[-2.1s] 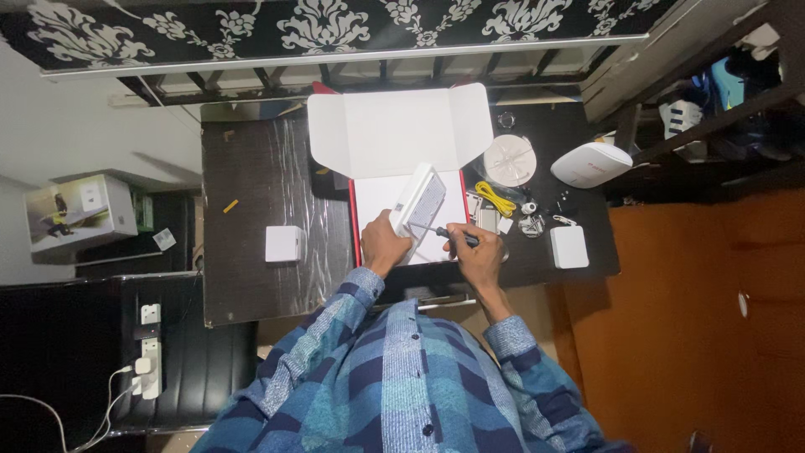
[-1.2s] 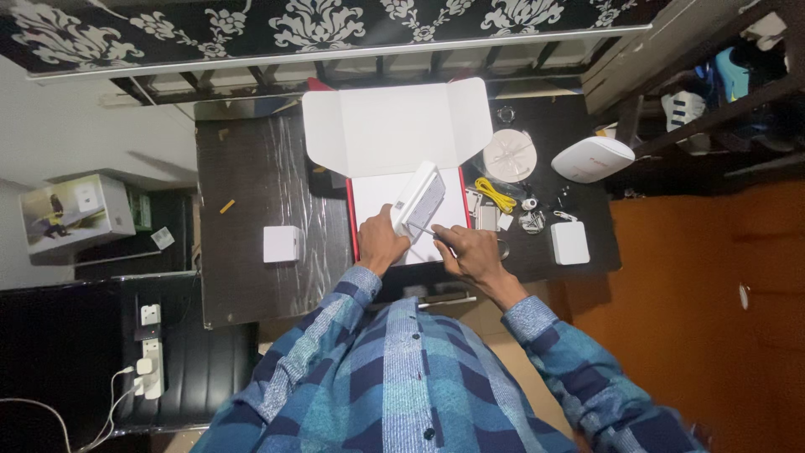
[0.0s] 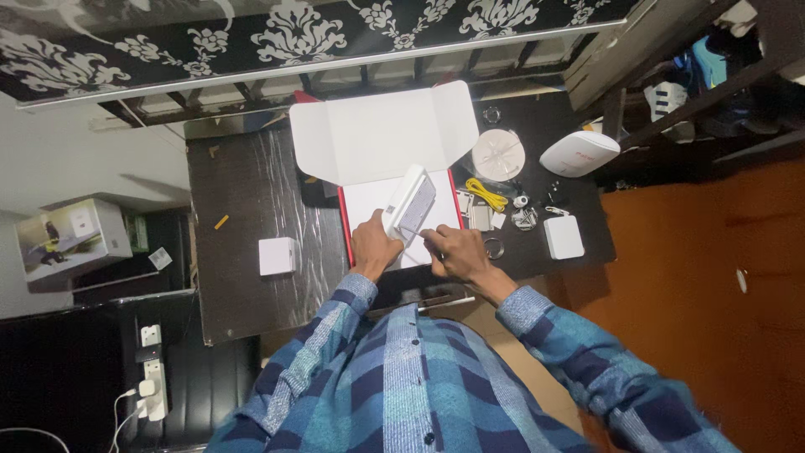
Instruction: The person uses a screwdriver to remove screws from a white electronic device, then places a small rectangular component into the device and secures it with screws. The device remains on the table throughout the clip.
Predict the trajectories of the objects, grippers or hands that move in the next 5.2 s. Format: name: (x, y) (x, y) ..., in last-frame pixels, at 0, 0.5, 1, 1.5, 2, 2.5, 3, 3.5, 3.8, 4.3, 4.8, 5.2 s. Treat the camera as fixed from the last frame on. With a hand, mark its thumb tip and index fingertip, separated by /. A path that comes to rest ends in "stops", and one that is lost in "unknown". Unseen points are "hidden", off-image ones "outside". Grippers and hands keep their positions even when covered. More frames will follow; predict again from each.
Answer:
white vented electronic device: (411, 204) (409, 205) (406, 204) (404, 214) (404, 215) (405, 212) (393, 212) stops
black-handled screwdriver: (429, 243) (429, 239) (427, 239) (445, 224) (434, 220) (437, 216) (427, 215) stops
left hand: (398, 234)/(384, 218) (396, 237)/(383, 218) (399, 243)/(386, 225) (413, 254)/(377, 246) (412, 254)/(379, 248) (405, 254)/(384, 255) (423, 232)/(412, 247) (438, 233)/(429, 244) (443, 233)/(433, 242) (445, 231)/(436, 243) (438, 231)/(427, 240) (438, 231)/(427, 241)
right hand: (428, 247)/(422, 235) (425, 243)/(421, 233) (418, 241)/(416, 232) (440, 235)/(446, 221) (418, 238)/(428, 228) (420, 233)/(427, 220) (467, 230)/(466, 224) (485, 225)/(484, 220) (471, 216)/(471, 212) (466, 220)/(465, 219) (478, 219)/(474, 213) (493, 232)/(493, 224)

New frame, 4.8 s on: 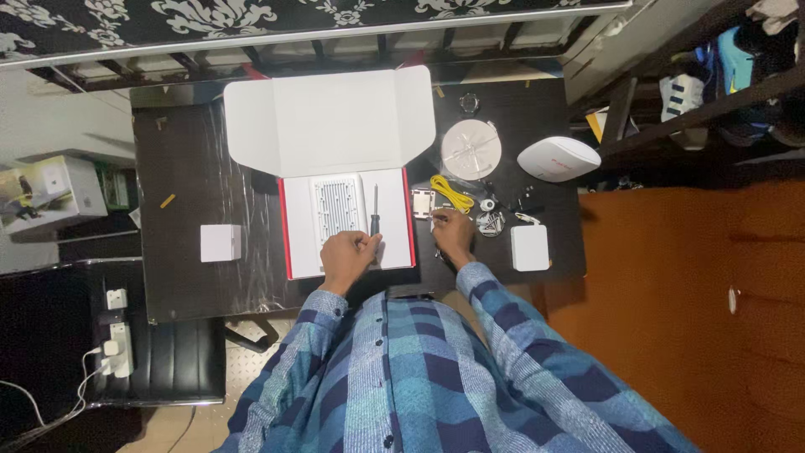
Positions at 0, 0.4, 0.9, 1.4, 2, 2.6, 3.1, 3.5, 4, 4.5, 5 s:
beige rectangular plate: hidden (444, 223) (446, 226) (457, 231) (363, 236) (332, 232) (323, 234) (324, 232) (331, 228) (330, 215) (332, 214)
left hand: (379, 237)/(369, 245) (378, 238)/(370, 245) (382, 238)/(372, 245) (393, 237)/(387, 245) (352, 244)/(354, 237) (321, 248)/(324, 233) (320, 244)/(324, 238) (319, 236)/(324, 232) (325, 233)/(316, 228) (323, 222)/(311, 217) (328, 221)/(311, 219)
right hand: (437, 222)/(434, 215) (452, 236)/(454, 228) (448, 242)/(448, 238) (444, 248)/(444, 244) (394, 250)/(396, 236) (350, 252)/(355, 243) (339, 242)/(338, 221) (358, 226)/(361, 220) (353, 243)/(355, 239) (345, 232)/(357, 225) (344, 230)/(357, 222)

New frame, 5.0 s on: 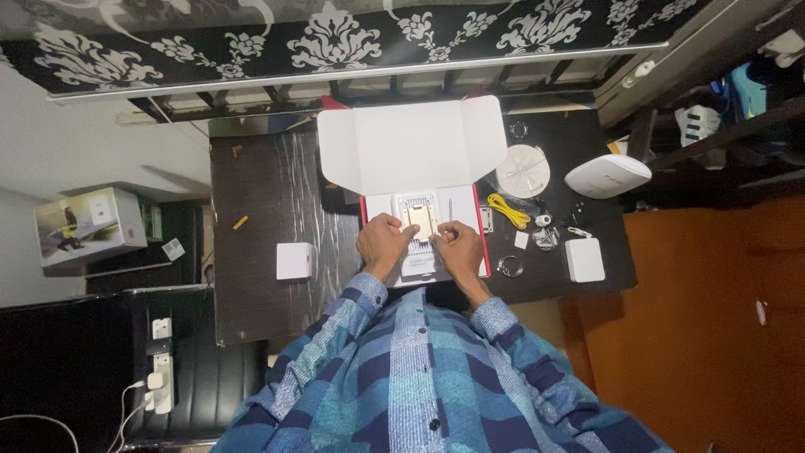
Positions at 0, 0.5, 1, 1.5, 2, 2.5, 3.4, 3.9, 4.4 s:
left hand: (417, 229)/(397, 228) (417, 229)/(396, 227) (416, 229)/(391, 222) (415, 234)/(393, 225) (414, 234)/(392, 225) (458, 249)/(456, 247) (459, 262)/(454, 257) (459, 262)/(453, 257) (433, 250)/(429, 249)
right hand: (431, 237)/(440, 230) (435, 230)/(444, 226) (436, 231)/(447, 226) (439, 229)/(446, 230) (439, 232)/(447, 230) (508, 270)/(526, 250) (510, 266)/(511, 264) (508, 257)/(509, 258) (454, 237)/(450, 243)

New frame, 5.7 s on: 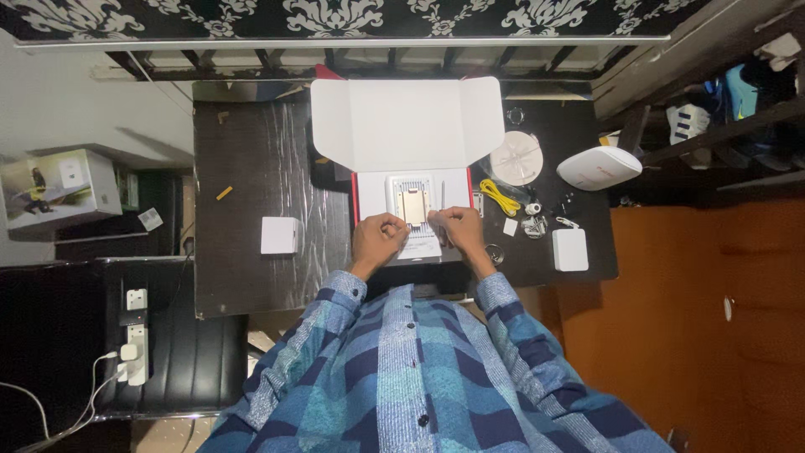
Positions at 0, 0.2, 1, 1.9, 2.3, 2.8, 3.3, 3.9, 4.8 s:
left hand: (407, 230)/(402, 228) (407, 230)/(402, 229) (421, 220)/(417, 217) (426, 221)/(423, 220) (429, 222)/(426, 222) (419, 225)/(414, 214) (418, 225)/(413, 215) (424, 220)/(428, 209) (420, 212)/(428, 196)
right hand: (433, 214)/(435, 224) (449, 212)/(460, 216) (452, 220)/(454, 220) (471, 201)/(468, 207) (450, 210)/(454, 198) (449, 208)/(458, 199) (448, 212)/(455, 204) (429, 204)/(450, 207) (441, 202)/(442, 195)

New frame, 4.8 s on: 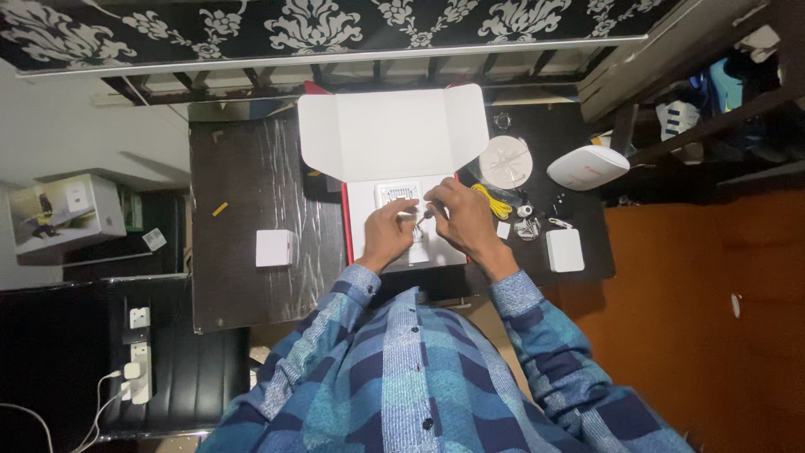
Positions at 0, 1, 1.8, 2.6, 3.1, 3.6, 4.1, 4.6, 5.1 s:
left hand: (409, 218)/(417, 202) (414, 255)/(370, 203) stops
right hand: (428, 206)/(429, 200) (429, 213)/(431, 196) (422, 209)/(428, 196) (422, 205)/(433, 186) (429, 216)/(432, 182) (436, 229)/(428, 172) (421, 209)/(429, 188) (433, 218)/(431, 194) (431, 228)/(423, 186)

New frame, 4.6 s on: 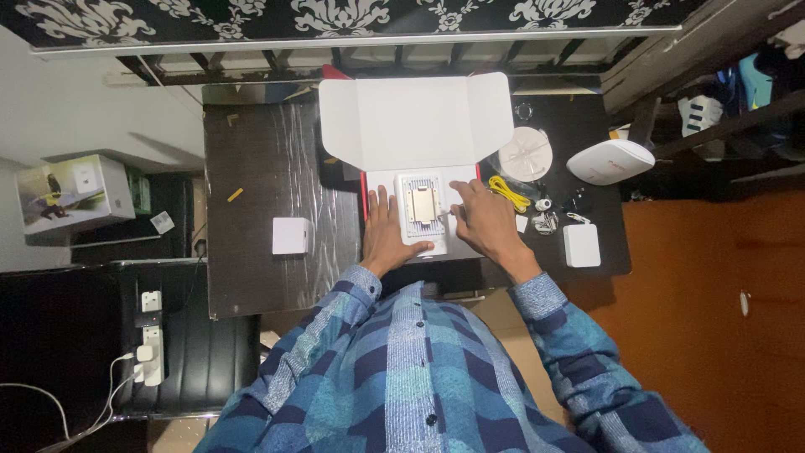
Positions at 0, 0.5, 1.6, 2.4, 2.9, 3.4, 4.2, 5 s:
black-handled screwdriver: (453, 211) (453, 211) (448, 212) (451, 212) (448, 213) (447, 213) (479, 209) (456, 224)
right hand: (455, 210)/(454, 185) (454, 220)/(448, 177) (443, 201)/(453, 179) (445, 210)/(456, 179) (451, 225)/(444, 194) (450, 212)/(458, 192) (496, 224)/(491, 213) (510, 244)/(512, 242)

